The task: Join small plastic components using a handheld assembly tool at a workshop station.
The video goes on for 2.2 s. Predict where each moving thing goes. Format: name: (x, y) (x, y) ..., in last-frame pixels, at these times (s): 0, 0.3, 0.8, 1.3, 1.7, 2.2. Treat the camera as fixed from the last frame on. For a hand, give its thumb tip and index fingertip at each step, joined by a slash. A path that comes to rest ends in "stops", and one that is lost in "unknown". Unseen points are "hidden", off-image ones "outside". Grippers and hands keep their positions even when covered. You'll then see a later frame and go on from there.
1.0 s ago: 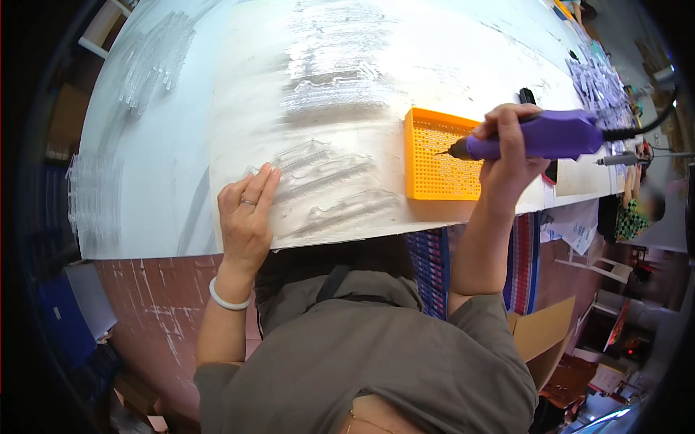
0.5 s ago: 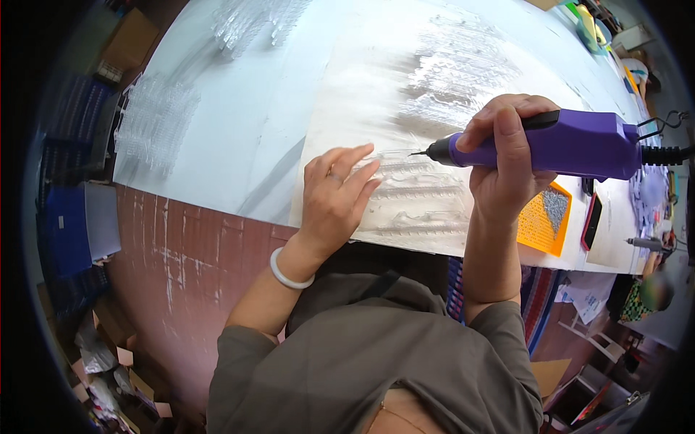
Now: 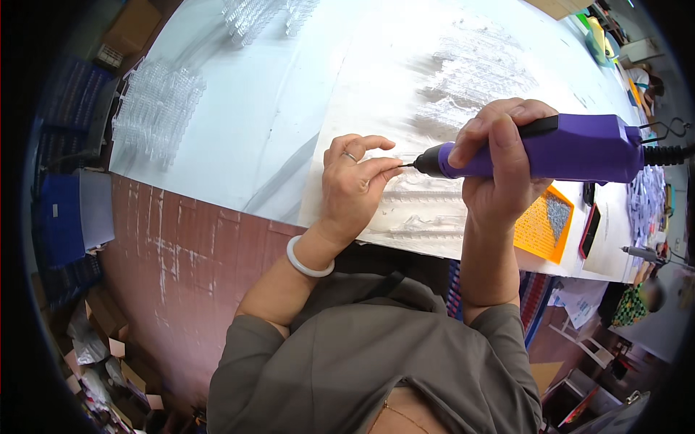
purple electric screwdriver: (549, 149) (539, 141) (516, 128) (505, 118) (484, 108) (610, 227)
left hand: (395, 172)/(396, 164) (388, 176)/(390, 156) (404, 207)/(395, 172) (404, 206)/(396, 170) (404, 203)/(396, 170) (398, 204)/(395, 171)
right hand: (496, 123)/(515, 115) (472, 112)/(494, 102) (445, 110)/(460, 102) (435, 102)/(448, 100) (410, 107)/(419, 103) (598, 199)/(600, 198)

